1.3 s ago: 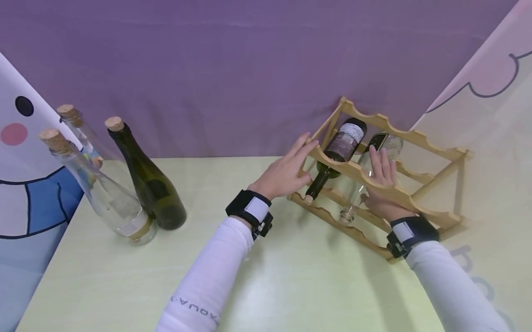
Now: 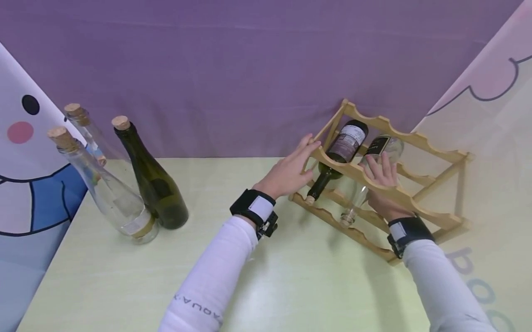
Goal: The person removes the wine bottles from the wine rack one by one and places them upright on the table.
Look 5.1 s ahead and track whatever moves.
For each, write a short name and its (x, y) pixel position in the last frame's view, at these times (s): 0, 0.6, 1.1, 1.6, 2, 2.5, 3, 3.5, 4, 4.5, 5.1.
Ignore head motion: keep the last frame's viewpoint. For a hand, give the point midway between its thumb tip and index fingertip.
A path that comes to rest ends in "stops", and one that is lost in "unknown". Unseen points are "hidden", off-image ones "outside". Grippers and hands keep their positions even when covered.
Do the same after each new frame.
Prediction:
clear glass bottle with black label: (374, 171) (372, 172) (372, 172) (372, 171) (371, 172) (367, 177) (362, 187) (362, 199) (355, 211) (353, 213) (355, 216)
right hand: (359, 176) (356, 175) (351, 181) (349, 178) (347, 179) (344, 191) (344, 199) (338, 212) (326, 225) (325, 226) (334, 219)

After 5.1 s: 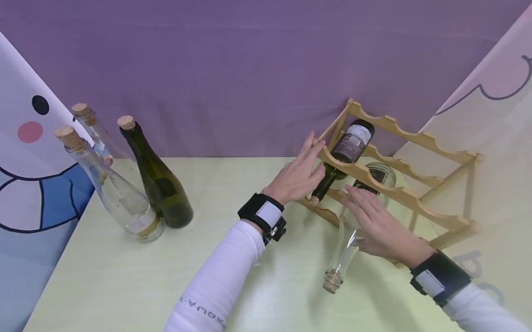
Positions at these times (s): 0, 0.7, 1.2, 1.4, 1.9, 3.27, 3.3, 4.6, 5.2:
clear glass bottle with black label: (360, 217) (360, 216) (360, 215) (359, 217) (357, 223) (342, 226) (342, 226) (299, 249) (287, 244)
left hand: (319, 153) (319, 153) (319, 153) (318, 153) (319, 153) (271, 168) (270, 168) (249, 173) (245, 174)
right hand: (339, 220) (341, 222) (341, 218) (339, 222) (339, 228) (328, 228) (328, 228) (287, 247) (275, 241)

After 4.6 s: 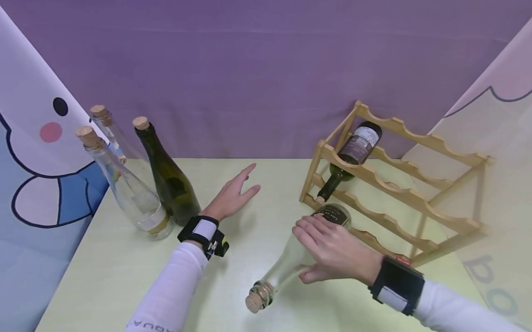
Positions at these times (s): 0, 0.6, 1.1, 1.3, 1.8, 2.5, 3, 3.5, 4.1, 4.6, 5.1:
clear glass bottle with black label: (305, 248) (293, 244) (280, 221) (274, 210) (265, 192) (270, 174) (269, 175) (268, 176) (262, 177) (257, 175) (249, 175)
left hand: (256, 173) (253, 174) (249, 173) (248, 171) (245, 168) (242, 171) (251, 176) (263, 181) (254, 179) (250, 171) (252, 157)
right hand: (293, 246) (281, 241) (270, 219) (264, 210) (254, 195) (260, 179) (259, 178) (260, 179) (258, 175) unknown

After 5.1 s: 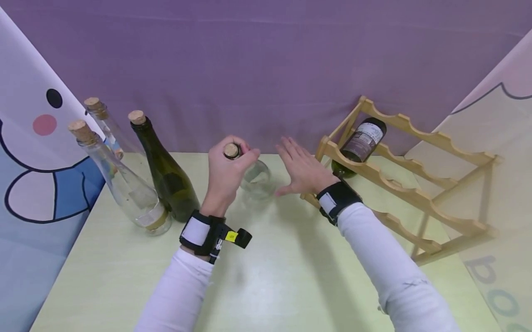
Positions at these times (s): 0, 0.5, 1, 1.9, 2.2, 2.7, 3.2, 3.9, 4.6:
clear glass bottle with black label: (249, 172) (242, 180) (239, 183) (228, 186) (222, 193) (221, 195) (218, 200) (180, 214) (162, 219)
left hand: (253, 154) (250, 148) (248, 148) (236, 149) (230, 151) (233, 159) (227, 168) (185, 180) (161, 181)

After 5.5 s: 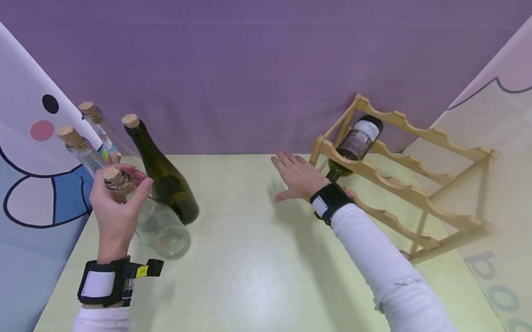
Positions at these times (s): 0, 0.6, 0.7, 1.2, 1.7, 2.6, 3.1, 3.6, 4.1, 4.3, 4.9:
left hand: (145, 173) (112, 160) (107, 158) (147, 167) (245, 171) (312, 157) (334, 154) (330, 163) (328, 159) stops
right hand: (270, 178) (273, 185) (274, 185) (283, 185) (300, 190) (342, 171) (340, 163) (338, 162) (339, 156) stops

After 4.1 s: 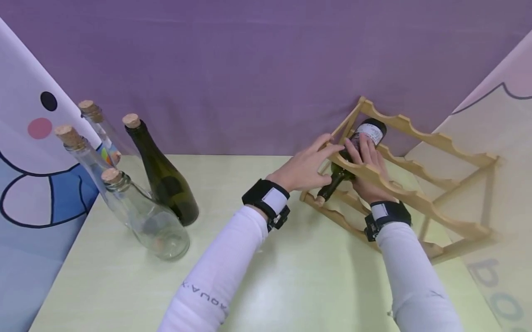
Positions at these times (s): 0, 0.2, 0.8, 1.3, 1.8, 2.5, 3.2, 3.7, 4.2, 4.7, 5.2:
dark wine bottle with purple and white label: (356, 152) (355, 153) (354, 154) (353, 153) (354, 152) (355, 152) (349, 160) (344, 169) stops
right hand: (342, 159) (338, 160) (339, 160) (338, 158) (335, 162) (330, 162) (320, 168) (325, 180) (324, 181) stops

